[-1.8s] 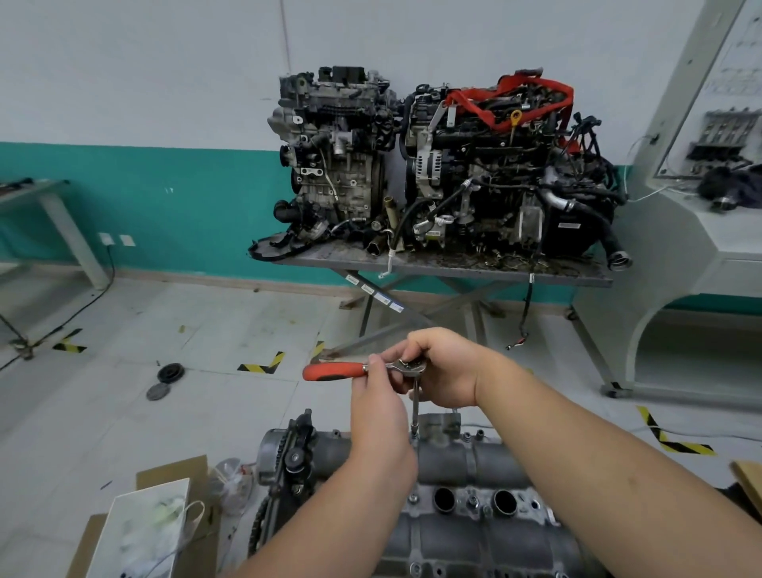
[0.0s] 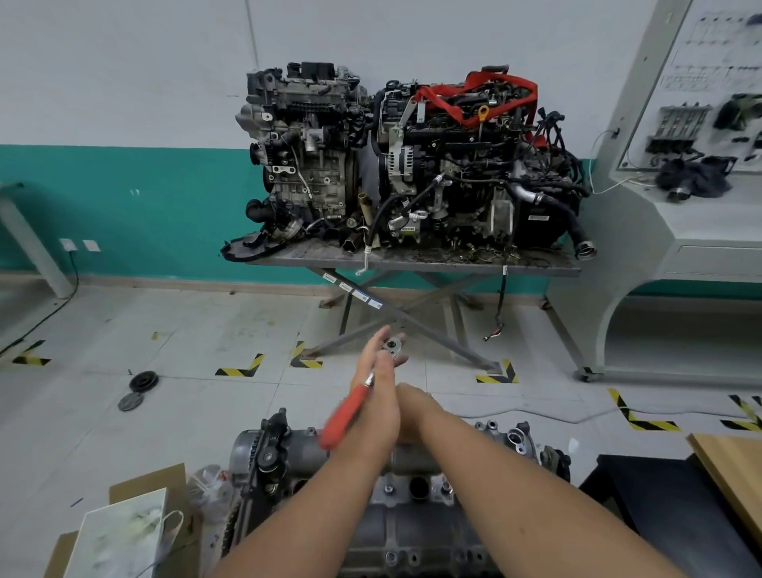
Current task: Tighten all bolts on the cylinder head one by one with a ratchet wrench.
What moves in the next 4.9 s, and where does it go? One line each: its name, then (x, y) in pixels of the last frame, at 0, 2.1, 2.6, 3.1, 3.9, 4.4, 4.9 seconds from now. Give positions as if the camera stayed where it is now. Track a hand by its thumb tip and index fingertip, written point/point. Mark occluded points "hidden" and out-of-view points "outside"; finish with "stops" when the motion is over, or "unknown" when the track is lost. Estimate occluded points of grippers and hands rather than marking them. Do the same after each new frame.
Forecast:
red-handled ratchet wrench with extension bar: (368, 383) (361, 327) (440, 374) (352, 349) (374, 325) (434, 386) (358, 342)
left hand: (380, 348)/(399, 328) (386, 331)/(395, 341) (441, 367)/(412, 365) (374, 327)/(410, 339) (389, 341)/(398, 356) (453, 380)/(409, 368) (379, 324)/(399, 336)
right hand: (384, 415)/(385, 414) (382, 402)/(387, 415) (387, 411)/(383, 418) (385, 411)/(387, 411) (384, 406)/(390, 423) (392, 402)/(393, 417) (392, 413)/(392, 424)

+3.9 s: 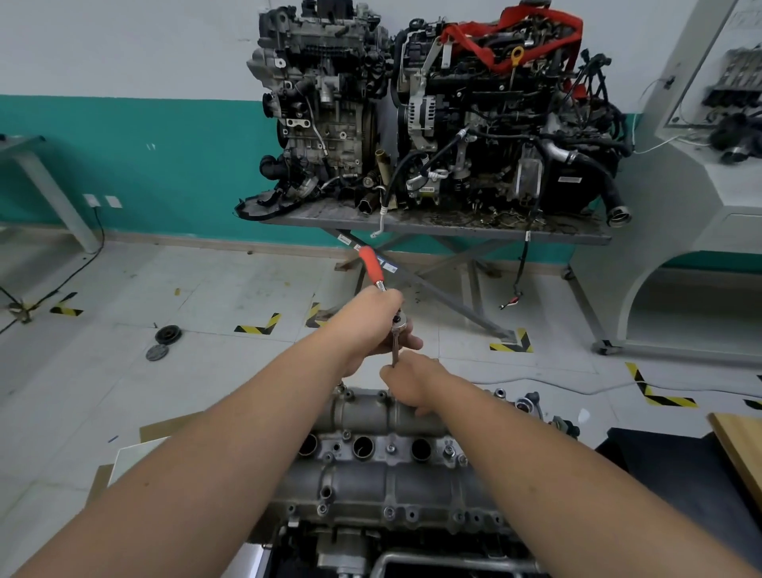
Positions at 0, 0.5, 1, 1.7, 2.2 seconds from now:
red-handled ratchet wrench with extension bar: (381, 287) (441, 352) (364, 304) (446, 348) (364, 334)
left hand: (396, 304)/(405, 319) (460, 347)/(416, 332) (385, 286)/(407, 299) (442, 331)/(414, 336) (391, 295)/(426, 303)

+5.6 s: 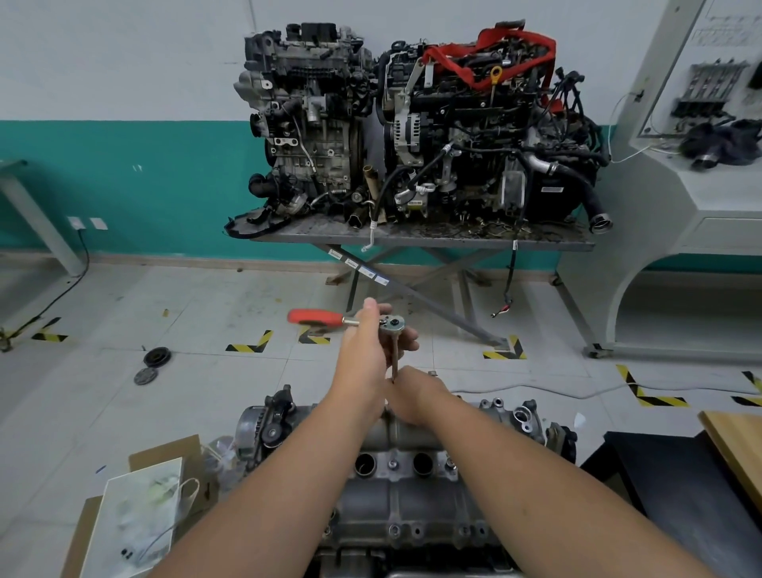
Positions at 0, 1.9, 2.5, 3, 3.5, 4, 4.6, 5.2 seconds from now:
red-handled ratchet wrench with extension bar: (350, 321) (359, 342) (373, 303) (449, 341) (354, 320) (371, 308) (441, 325) (373, 352)
left hand: (369, 300)/(395, 311) (377, 306)/(408, 308) (390, 300)/(401, 315) (441, 339)/(423, 338) (369, 311)/(402, 312) (387, 314)/(397, 323) (432, 328)/(415, 334) (399, 318)/(415, 307)
right hand: (396, 376)/(398, 384) (388, 392)/(394, 400) (390, 384)/(396, 394) (397, 386)/(388, 390) (390, 386)/(392, 396) (390, 384)/(395, 394) (392, 385)/(393, 399) (389, 391)/(392, 393)

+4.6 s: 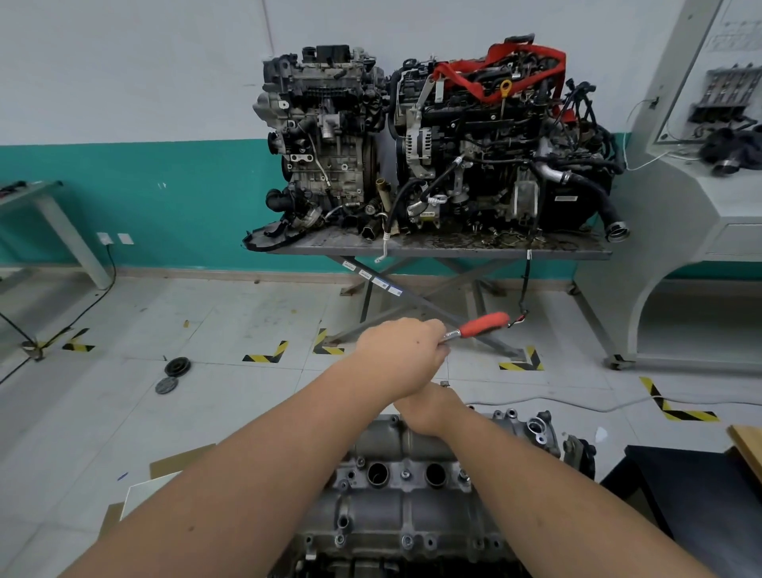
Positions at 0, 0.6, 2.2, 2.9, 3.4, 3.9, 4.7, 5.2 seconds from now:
red-handled ratchet wrench with extension bar: (452, 335) (385, 362) (383, 363) (402, 314) (444, 386) (367, 330) (414, 314) (459, 352)
left hand: (442, 338)/(426, 344) (410, 328)/(425, 318) (410, 326)/(436, 318) (410, 322)/(418, 332) (464, 373)/(422, 370) (382, 322)/(422, 340) (414, 324)/(423, 339) (456, 353)/(427, 357)

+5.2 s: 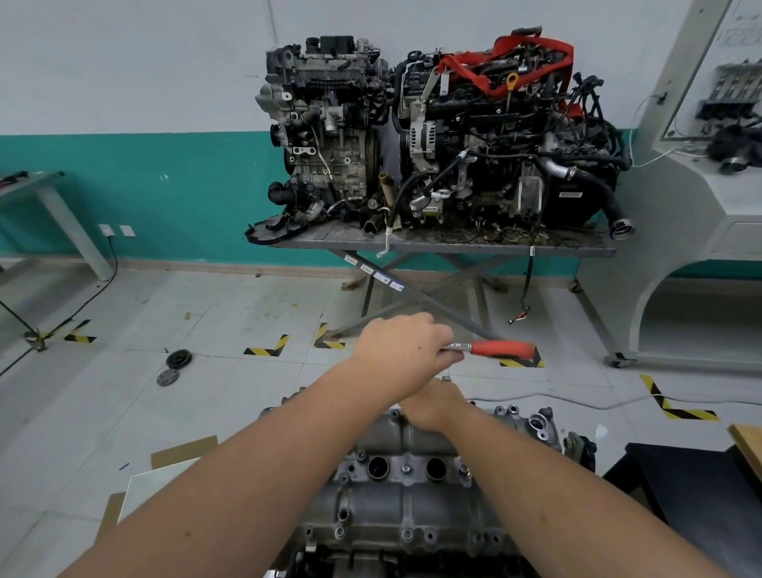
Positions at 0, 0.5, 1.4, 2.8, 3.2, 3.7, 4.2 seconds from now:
red-handled ratchet wrench with extension bar: (462, 347) (392, 366) (386, 317) (381, 353) (387, 316) (389, 313) (454, 341)
left hand: (458, 347)/(429, 352) (416, 325)/(440, 316) (400, 324)/(413, 318) (406, 320)/(434, 317) (405, 315)/(420, 321) (406, 317)/(415, 321) (455, 343)/(424, 352)

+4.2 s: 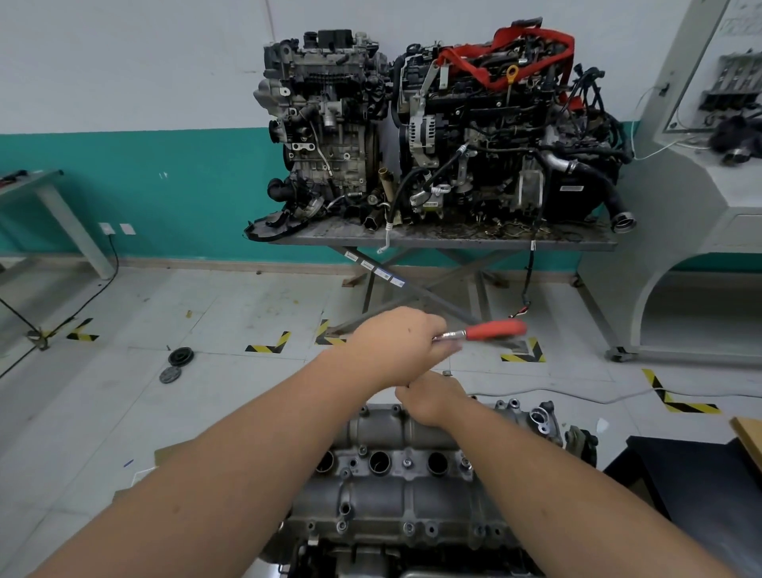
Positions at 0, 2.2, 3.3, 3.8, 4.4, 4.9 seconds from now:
red-handled ratchet wrench with extension bar: (455, 335) (376, 343) (425, 302) (428, 372) (384, 308) (416, 302)
left hand: (455, 337)/(425, 346) (395, 307)/(432, 313) (429, 306)/(426, 331) (457, 357)/(442, 348) (411, 302)/(422, 318) (426, 312)/(422, 334)

